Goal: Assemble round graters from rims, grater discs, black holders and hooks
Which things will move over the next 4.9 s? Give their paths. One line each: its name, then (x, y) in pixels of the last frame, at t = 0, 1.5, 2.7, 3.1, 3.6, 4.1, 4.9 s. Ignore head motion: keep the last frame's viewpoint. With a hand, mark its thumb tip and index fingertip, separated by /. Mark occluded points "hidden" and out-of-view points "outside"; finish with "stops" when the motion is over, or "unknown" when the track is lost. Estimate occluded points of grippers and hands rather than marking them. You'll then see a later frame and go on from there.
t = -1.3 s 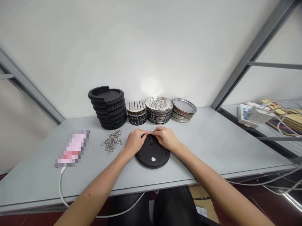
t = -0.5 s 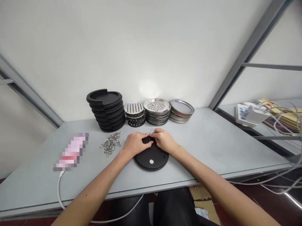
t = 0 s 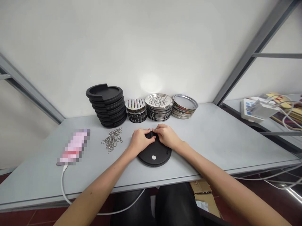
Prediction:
round grater in black holder: (154, 150) (154, 147) (155, 139) (153, 140) (151, 136) (182, 136) (198, 130)
left hand: (154, 137)/(153, 130) (152, 168)/(155, 142) (149, 158)/(149, 132) (147, 156)/(147, 133) (144, 152)/(143, 129) (145, 149)/(144, 133) (144, 147)/(144, 135)
right hand: (157, 132)/(151, 133) (157, 128)/(154, 128) (157, 123)/(155, 126) (157, 125)/(155, 124) (150, 151)/(143, 135) (180, 147)/(175, 135) (190, 127)/(191, 119)

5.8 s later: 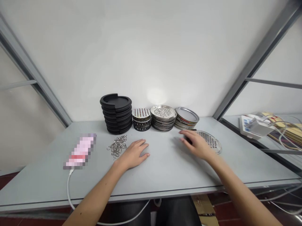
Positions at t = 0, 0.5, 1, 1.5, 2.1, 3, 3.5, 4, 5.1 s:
round silver rim tray: (187, 115) (187, 115) (187, 115) (187, 115) (187, 115) (188, 114) (187, 114) (188, 115) (148, 139)
left hand: (149, 154)/(149, 145) (149, 152)/(150, 145) (150, 143)/(149, 144) (149, 145)/(150, 141) (148, 145)/(150, 142) (148, 146)/(150, 142) (149, 148)/(150, 143) (148, 148)/(150, 144) (136, 127)/(142, 129)
right hand: (182, 138)/(179, 133) (154, 141)/(150, 139) (155, 141)/(152, 142) (171, 123)/(168, 117) (166, 119)/(163, 118) (186, 119)/(183, 118) (186, 118)/(184, 117) (185, 119)/(183, 116) (161, 143)/(156, 142)

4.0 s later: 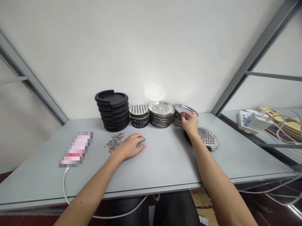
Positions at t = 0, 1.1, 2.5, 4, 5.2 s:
round silver rim tray: (186, 111) (144, 136) (147, 144) stops
left hand: (145, 145)/(147, 141) (132, 124)/(139, 126) (143, 158)/(144, 131) (138, 134)/(142, 136) (139, 134)/(143, 138)
right hand: (183, 116)/(181, 112) (157, 140)/(153, 138) (158, 134)/(156, 135) (140, 115)/(140, 114) (140, 104)/(140, 106)

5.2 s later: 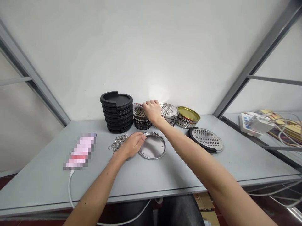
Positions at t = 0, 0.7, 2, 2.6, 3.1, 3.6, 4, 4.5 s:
perforated metal grater disc: (143, 105) (156, 121) (157, 135) (155, 139) stops
left hand: (145, 136)/(149, 140) (143, 137)/(144, 134) (144, 139)/(147, 140) (141, 140)/(144, 140) (141, 142)/(144, 140) (144, 145)/(147, 139) (148, 149)/(148, 141) (150, 148)/(150, 148)
right hand: (145, 106)/(144, 108) (170, 124)/(169, 123) (168, 135)/(165, 130) (168, 143)/(164, 139) (167, 145)/(163, 142) (168, 143)/(163, 141) stops

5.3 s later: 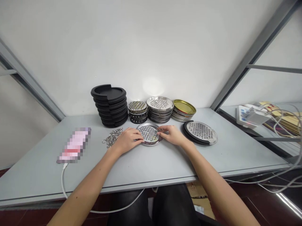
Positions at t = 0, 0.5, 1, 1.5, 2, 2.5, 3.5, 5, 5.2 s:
left hand: (144, 140)/(144, 140) (145, 141)/(145, 141) (145, 141)/(145, 142) (145, 140)/(145, 141) (145, 140)/(142, 137) (146, 142)/(142, 140) (141, 138)/(140, 129) (140, 137)/(140, 131) (140, 138)/(139, 133)

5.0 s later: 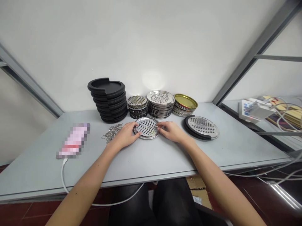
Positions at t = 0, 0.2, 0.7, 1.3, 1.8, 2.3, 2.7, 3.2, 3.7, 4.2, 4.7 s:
round silver rim tray: (146, 129) (147, 129) (147, 129) (151, 131) (152, 132) (152, 132) (151, 136) stops
perforated metal grater disc: (146, 127) (147, 127) (147, 128) (151, 131) (152, 132) (152, 132) (150, 135) stops
left hand: (140, 133)/(140, 126) (140, 133)/(139, 129) (140, 133)/(139, 129) (144, 135)/(143, 134) (144, 136)/(145, 135) (145, 137)/(145, 136) (146, 137)/(147, 130) (149, 148)/(150, 134) (150, 152)/(149, 136) stops
right hand: (158, 129)/(155, 128) (159, 128)/(156, 127) (158, 129)/(155, 122) (153, 134)/(153, 120) (153, 137)/(153, 121) (153, 135)/(153, 121) (151, 138)/(149, 124) (152, 134)/(149, 124) (152, 143)/(149, 126) (154, 148)/(147, 126) (153, 146)/(152, 120)

